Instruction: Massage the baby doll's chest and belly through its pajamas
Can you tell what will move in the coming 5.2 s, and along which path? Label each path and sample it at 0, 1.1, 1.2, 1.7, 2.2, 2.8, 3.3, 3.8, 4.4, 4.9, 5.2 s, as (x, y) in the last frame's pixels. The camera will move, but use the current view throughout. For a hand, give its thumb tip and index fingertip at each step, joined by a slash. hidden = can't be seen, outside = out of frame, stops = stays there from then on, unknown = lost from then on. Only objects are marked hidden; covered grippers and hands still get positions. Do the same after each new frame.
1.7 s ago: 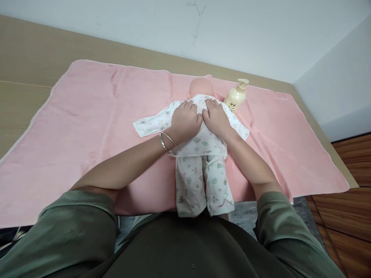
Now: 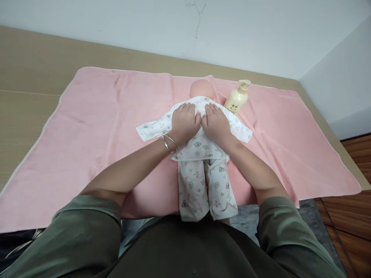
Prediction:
left hand: (197, 114)/(196, 111) (198, 115)/(198, 103) (198, 114)/(198, 103) (199, 116)/(197, 105) (201, 118)/(198, 106) (199, 117)/(200, 106) (199, 116)/(200, 105) (198, 116)/(200, 105) (199, 118)/(200, 107) (198, 118)/(200, 106) (200, 122)/(199, 109)

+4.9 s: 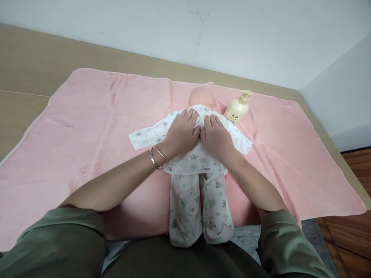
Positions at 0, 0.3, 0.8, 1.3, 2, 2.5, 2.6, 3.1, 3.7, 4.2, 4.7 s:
left hand: (197, 127)/(199, 114) (199, 131)/(198, 117) (197, 127)/(197, 114) (198, 122)/(199, 113) (198, 123)/(198, 111) (199, 125)/(199, 112) (201, 129)/(201, 115) (199, 124)/(203, 121) (197, 124)/(202, 119) (197, 124)/(200, 114) (199, 125)/(200, 114)

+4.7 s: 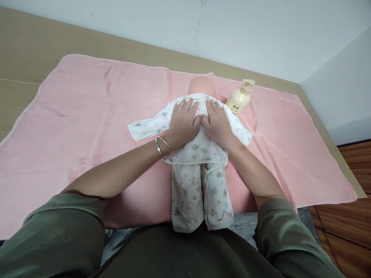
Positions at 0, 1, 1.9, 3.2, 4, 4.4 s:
left hand: (199, 116)/(200, 104) (197, 118)/(202, 112) (198, 116)/(203, 117) (199, 118)/(204, 120) (197, 119)/(197, 107) (198, 119)/(193, 103)
right hand: (204, 116)/(204, 102) (205, 116)/(205, 104) (206, 117)/(204, 107) (206, 115)/(204, 103) (211, 113)/(216, 112) (204, 114)/(199, 103)

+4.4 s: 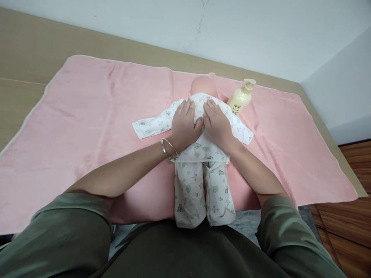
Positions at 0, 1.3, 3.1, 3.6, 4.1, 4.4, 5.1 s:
left hand: (200, 118)/(195, 102) (212, 85)/(223, 85) unknown
right hand: (206, 113)/(200, 102) (244, 88)/(242, 65) unknown

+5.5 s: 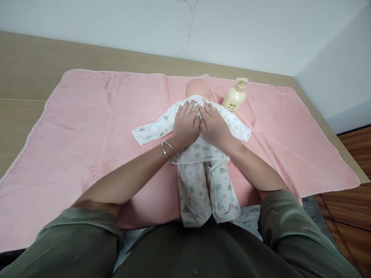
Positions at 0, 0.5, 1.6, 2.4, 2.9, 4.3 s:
right hand: (201, 119)/(198, 107) (201, 119)/(198, 108) (205, 118)/(204, 118) (206, 113)/(207, 111) (207, 117)/(205, 117) (205, 112)/(204, 103)

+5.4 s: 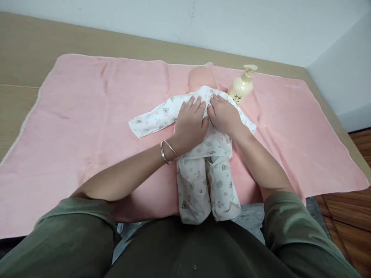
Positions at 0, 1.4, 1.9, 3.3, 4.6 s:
left hand: (207, 115)/(208, 102) (202, 107)/(198, 91) (205, 109)/(203, 95) (204, 111)/(203, 96) (201, 110)/(201, 93)
right hand: (210, 106)/(207, 102) (203, 109)/(201, 101) (203, 106)/(202, 95) stops

